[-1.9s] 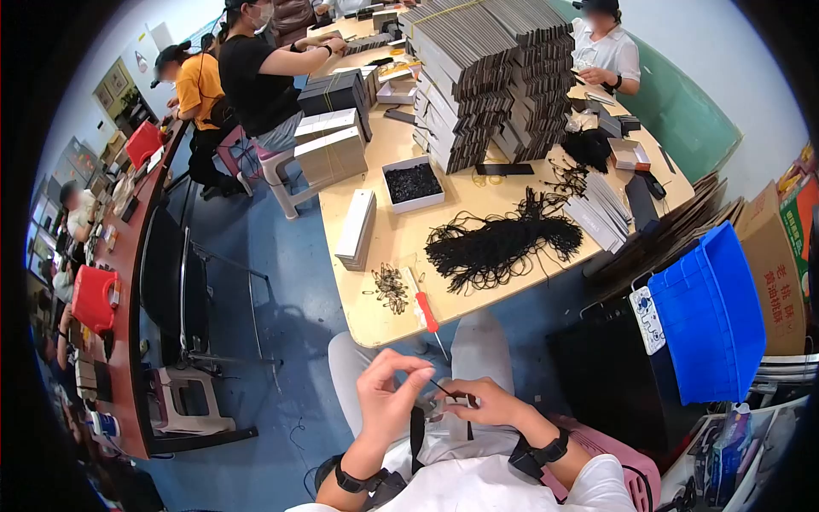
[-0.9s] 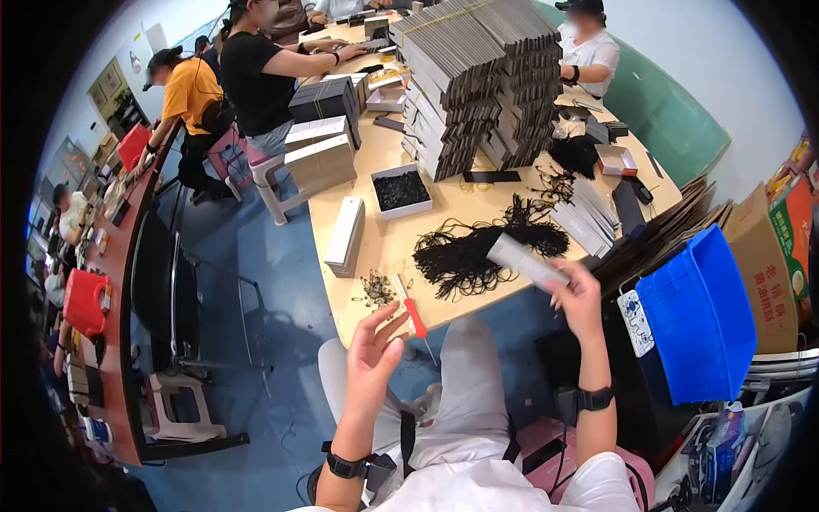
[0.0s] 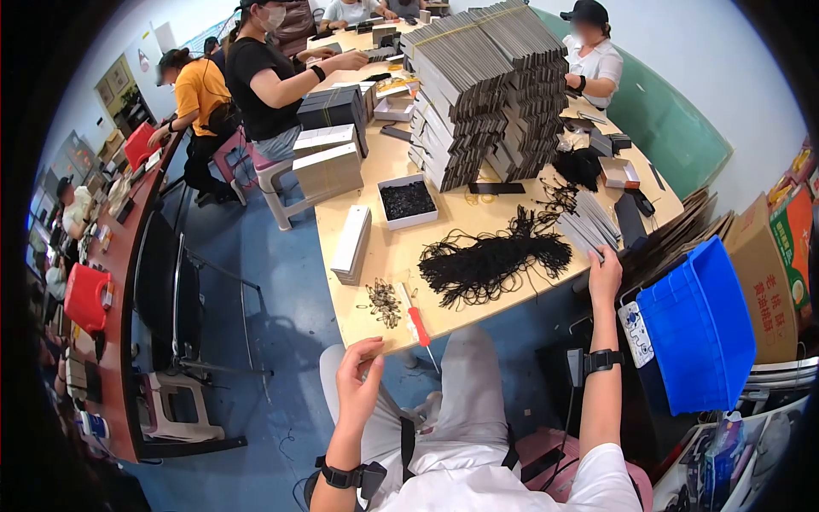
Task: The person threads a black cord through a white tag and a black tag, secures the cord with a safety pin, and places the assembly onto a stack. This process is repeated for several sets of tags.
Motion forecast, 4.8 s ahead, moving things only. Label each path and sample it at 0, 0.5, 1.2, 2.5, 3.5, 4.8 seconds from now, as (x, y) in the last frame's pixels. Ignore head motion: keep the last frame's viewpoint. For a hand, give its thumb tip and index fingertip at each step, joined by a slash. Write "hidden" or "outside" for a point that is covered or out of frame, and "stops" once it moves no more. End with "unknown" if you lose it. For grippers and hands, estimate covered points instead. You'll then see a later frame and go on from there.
black cord: hidden hidden hidden (451, 293) (404, 351) (416, 367)
left hand: (381, 359)/(380, 344) (380, 359)/(381, 346) (356, 311)/(353, 299) (366, 322)/(362, 321) (392, 358)/(379, 358) (410, 369)/(397, 370)
right hand: (592, 251)/(598, 249) (593, 250)/(599, 249) (490, 288)/(490, 285) (449, 288)/(452, 286) (424, 366)/(415, 350) (420, 365)/(417, 361)

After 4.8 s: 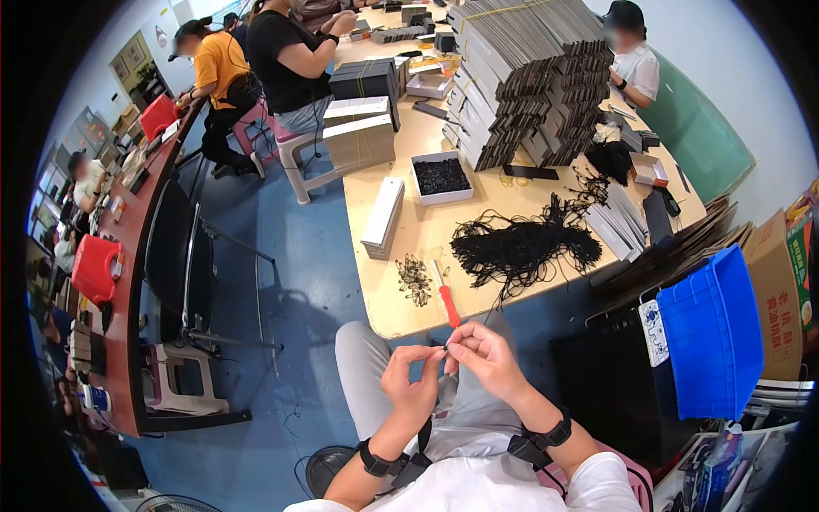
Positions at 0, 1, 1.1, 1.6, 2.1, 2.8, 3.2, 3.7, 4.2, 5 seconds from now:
black cord: (448, 349) (450, 350) (451, 350) (450, 350) (488, 353) (486, 368) (471, 381) (474, 379) (474, 382) (487, 393)
left hand: (440, 351)/(428, 351) (443, 353)/(443, 346) (445, 352)/(445, 348) (398, 336)/(399, 335) (453, 385)/(453, 385) (477, 382)/(480, 380) (460, 370)/(461, 372) (464, 376)/(467, 376) (467, 378)/(471, 377) (482, 393)/(482, 391)
right hand: (453, 347)/(449, 343) (453, 350)/(451, 346) (453, 350)/(451, 346) (511, 373)/(490, 363) (555, 295)/(525, 296) (494, 338)/(499, 334) (479, 393)/(483, 388) (483, 382)/(486, 373) (486, 380)/(489, 370) (487, 389)/(490, 386)

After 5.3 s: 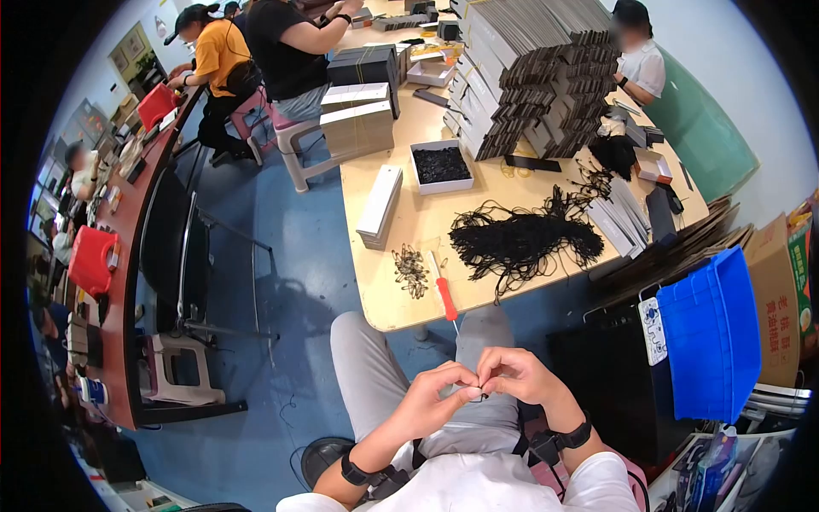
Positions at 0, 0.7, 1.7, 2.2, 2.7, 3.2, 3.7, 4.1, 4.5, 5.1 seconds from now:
black cord: (482, 393) (481, 395) (472, 391) (465, 378) (456, 377) (456, 387) (458, 381) (451, 372) stops
left hand: (478, 392)/(478, 388) (476, 395)/(479, 391) (467, 392)/(467, 399) (455, 376)/(455, 382) (461, 383)/(459, 378) (454, 385)/(455, 386) (452, 384)/(457, 380) (454, 378)/(454, 375) stops
right hand: (482, 389)/(482, 383) (482, 390)/(480, 386) (472, 386)/(475, 382) (474, 371)/(475, 369) (467, 374)/(468, 371) (463, 379)/(464, 376) (468, 380)/(470, 373) (466, 378)/(468, 370) (469, 368)/(471, 365) (468, 371)/(471, 366)

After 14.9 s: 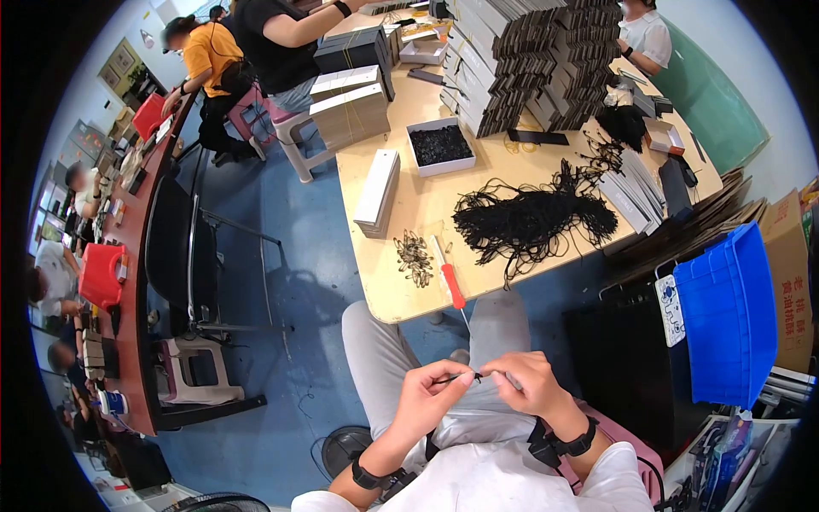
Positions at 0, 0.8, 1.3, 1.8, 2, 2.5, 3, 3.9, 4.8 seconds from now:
black cord: (470, 375) (478, 387) (461, 372) (451, 383) (449, 386) (442, 391) (430, 392) (424, 394) (461, 385)
left hand: (469, 378)/(473, 373) (465, 384)/(468, 373) (422, 371)/(424, 359) (410, 366)/(415, 365) (412, 369)/(417, 367) (409, 386)/(414, 380) (382, 377)/(384, 362) (367, 376)/(373, 363) (470, 405)/(483, 401)
right hand: (488, 379)/(487, 367) (493, 389)/(496, 383) (496, 380)/(497, 372) (492, 393)/(486, 384) (487, 400)/(483, 391) (479, 391)/(476, 387) (485, 395)/(483, 393) (482, 403)/(476, 386) (485, 409)/(498, 391)

